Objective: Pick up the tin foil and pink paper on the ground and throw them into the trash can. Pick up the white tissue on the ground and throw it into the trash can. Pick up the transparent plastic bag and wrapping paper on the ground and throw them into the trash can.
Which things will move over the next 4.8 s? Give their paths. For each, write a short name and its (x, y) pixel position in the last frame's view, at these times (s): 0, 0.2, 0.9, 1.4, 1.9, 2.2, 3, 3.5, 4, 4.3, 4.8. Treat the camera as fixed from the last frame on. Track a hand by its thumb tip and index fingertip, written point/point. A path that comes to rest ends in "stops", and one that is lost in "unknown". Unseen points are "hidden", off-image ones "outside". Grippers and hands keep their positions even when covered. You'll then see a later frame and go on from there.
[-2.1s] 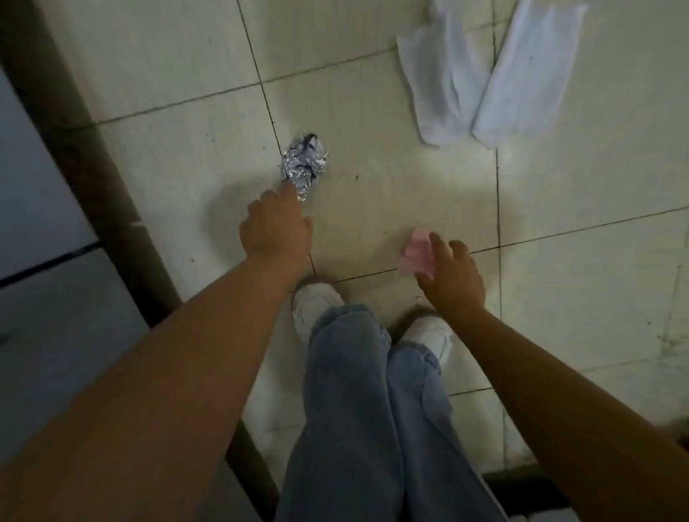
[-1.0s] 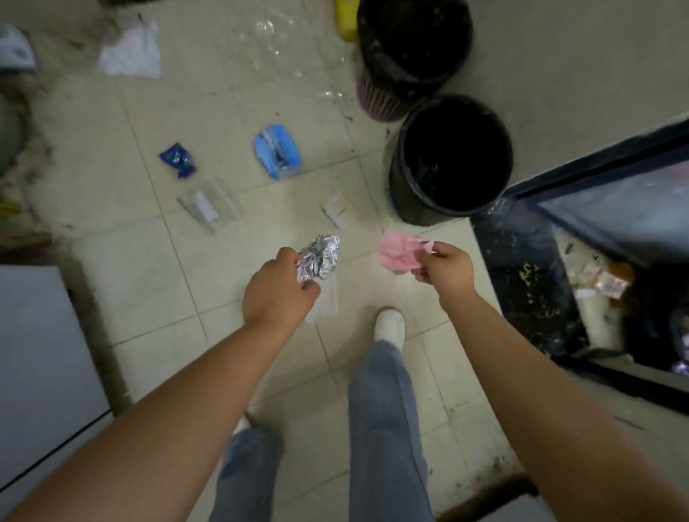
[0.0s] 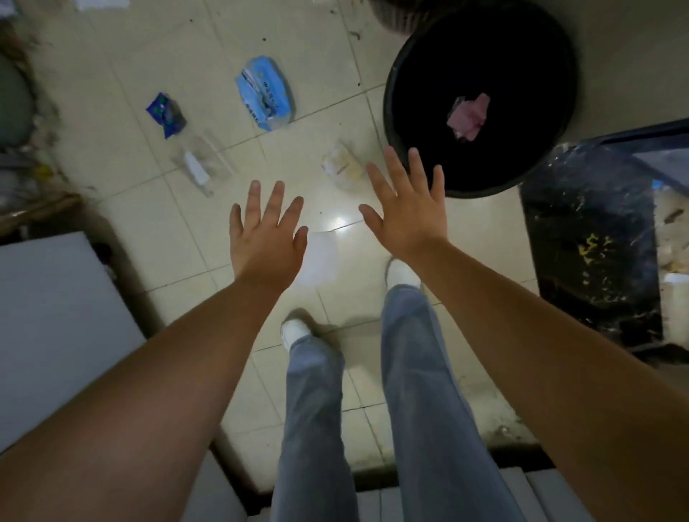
white tissue: (282, 262) (282, 262) (282, 262) (292, 268) (262, 174) (350, 22) (440, 112) stops
white tissue: (319, 258) (319, 258) (319, 258) (316, 263) (301, 214) (458, 106) (459, 81) hidden hidden hidden hidden
small transparent plastic bag: (202, 166) (202, 166) (202, 166) (202, 166) (202, 166) (202, 166) (202, 166) (202, 166) (202, 166) (206, 165) (223, 160)
left hand: (303, 222)/(295, 188) (243, 258)/(233, 227) (247, 265)/(257, 247) (257, 261)/(260, 259) (180, 170)/(189, 170) (287, 4)/(296, 17) (346, 116)/(342, 104) (172, 169)/(171, 152) (184, 165)/(176, 142) (204, 179)/(200, 173) (220, 172)/(217, 155)
right hand: (362, 200)/(372, 155) (314, 237)/(322, 194) (288, 272)/(292, 257) (306, 265)/(312, 264) (305, 212)/(303, 197) (494, 111)/(486, 97) (457, 134)/(455, 137) (282, 140)/(296, 131) (235, 174)/(247, 166) (257, 167)/(266, 154) (289, 174)/(300, 161)

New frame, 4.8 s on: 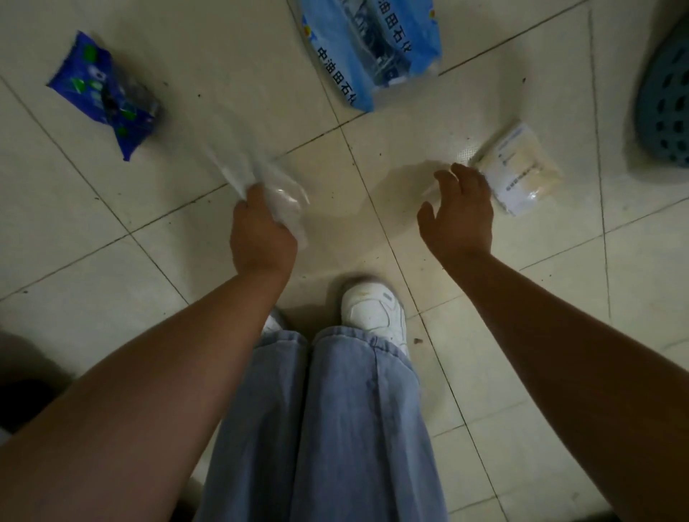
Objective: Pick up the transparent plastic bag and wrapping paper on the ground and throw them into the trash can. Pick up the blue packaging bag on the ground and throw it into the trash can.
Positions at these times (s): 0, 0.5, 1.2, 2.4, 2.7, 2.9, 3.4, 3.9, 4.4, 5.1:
small transparent plastic bag: (262, 183) (407, 189) (471, 164) hidden hidden hidden hidden hidden hidden hidden
white and yellow wrapping paper: (519, 169) (492, 175) (497, 275) outside outside outside hidden hidden hidden hidden
small dark blue snack bag: (104, 95) (104, 95) (104, 95) (104, 95) (104, 95) (104, 95) (104, 95) (105, 118) outside outside
light blue packaging bag: (371, 45) (371, 45) (371, 45) (371, 45) (371, 45) (371, 45) (371, 45) (385, 67) outside outside
left hand: (276, 218)/(257, 178) (379, 198)/(379, 143) (560, 152)/(552, 95) unknown
right hand: (427, 203)/(441, 171) (513, 202)/(540, 175) (650, 324)/(625, 320) outside unknown

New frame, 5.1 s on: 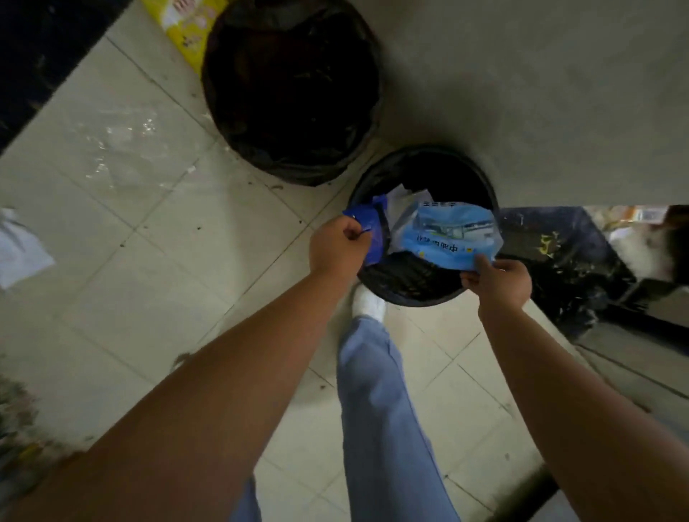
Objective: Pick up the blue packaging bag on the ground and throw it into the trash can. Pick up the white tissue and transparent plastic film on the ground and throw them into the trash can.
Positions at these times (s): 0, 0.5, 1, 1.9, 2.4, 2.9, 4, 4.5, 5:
small dark blue snack bag: (368, 228) (408, 224) stops
light blue packaging bag: (452, 234) (419, 235) stops
white tissue: (19, 251) (19, 251) (19, 251) (19, 251) (9, 253) (63, 221) (29, 180) (423, 278) (435, 237)
large transparent plastic film: (135, 149) (135, 149) (135, 149) (135, 149) (135, 149) (112, 158) (58, 182) (644, 429) (478, 267)
left hand: (366, 239)/(366, 242) (356, 251)/(349, 225) (39, 278)/(15, 249) (19, 246)/(13, 236) (17, 234)/(10, 235) (36, 220)/(41, 221) (1, 113)/(60, 132) (390, 229)/(414, 259) (421, 217)/(424, 238)
right hand: (474, 256)/(477, 266) (438, 256)/(447, 234) (139, 198)/(143, 145) (107, 195)/(117, 186) (123, 186)/(136, 173) (135, 198)/(142, 182) (186, 260)/(197, 270) (517, 400)/(531, 403) (420, 286)/(410, 281)

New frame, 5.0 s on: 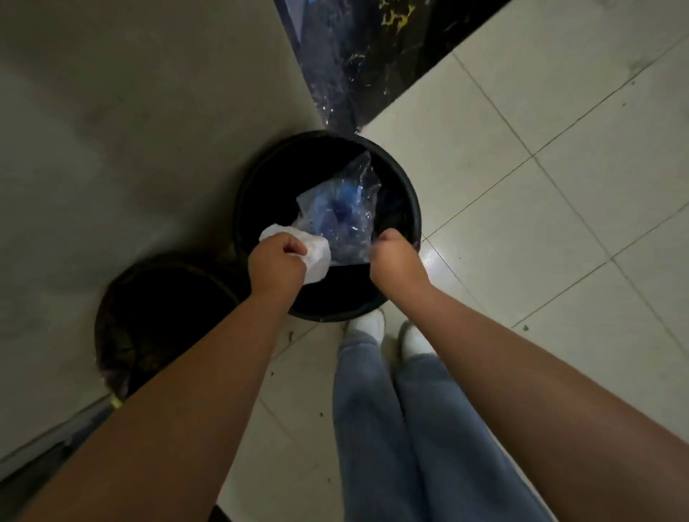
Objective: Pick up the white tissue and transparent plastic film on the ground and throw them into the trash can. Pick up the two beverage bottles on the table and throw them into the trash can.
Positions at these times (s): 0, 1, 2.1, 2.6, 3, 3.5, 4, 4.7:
large transparent plastic film: (342, 210) (334, 224) stops
left hand: (287, 258)/(312, 254) (369, 126)/(368, 118) unknown
right hand: (377, 255)/(373, 260) (519, 186)/(518, 170) unknown

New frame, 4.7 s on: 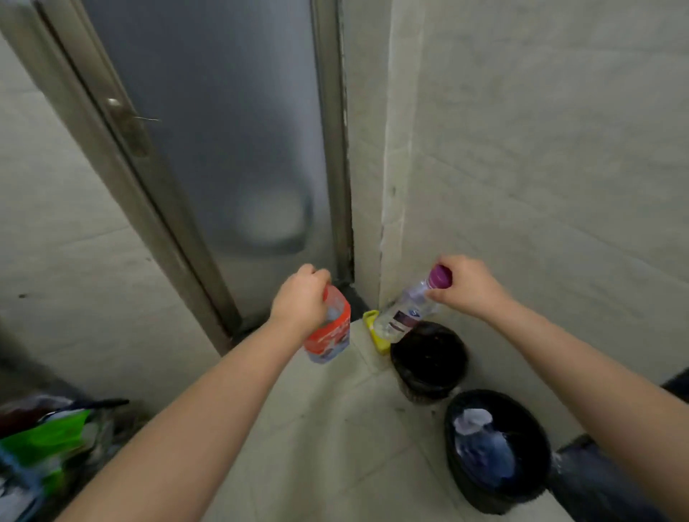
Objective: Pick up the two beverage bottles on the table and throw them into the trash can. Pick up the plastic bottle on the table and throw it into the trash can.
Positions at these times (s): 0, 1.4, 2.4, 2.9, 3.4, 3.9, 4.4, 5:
bottle with red and blue label: (328, 326) (418, 356) stops
clear bottle with purple cap: (410, 308) (417, 343) hidden hidden hidden hidden hidden hidden
left hand: (321, 298)/(321, 285) (400, 335)/(399, 332) (30, 485)/outside unknown
right hand: (422, 293)/(435, 282) (421, 348)/(428, 344) (101, 408)/(66, 380) unknown

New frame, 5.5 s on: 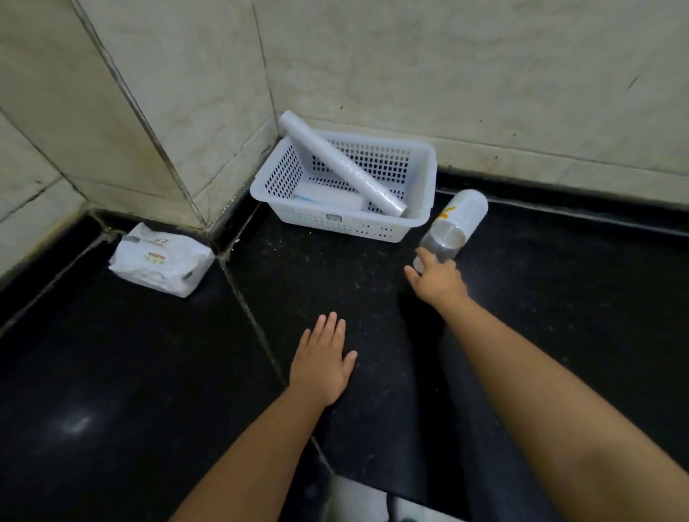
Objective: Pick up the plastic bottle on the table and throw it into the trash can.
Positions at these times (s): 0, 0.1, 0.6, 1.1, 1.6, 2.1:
plastic bottle with white and yellow label: (452, 227) (446, 224) (526, 325) hidden hidden hidden
left hand: (352, 344)/(338, 310) (351, 345)/(338, 311) (372, 346)/(362, 309) outside unknown
right hand: (407, 263)/(418, 247) (415, 269)/(426, 264) (570, 382)/(572, 355) unknown

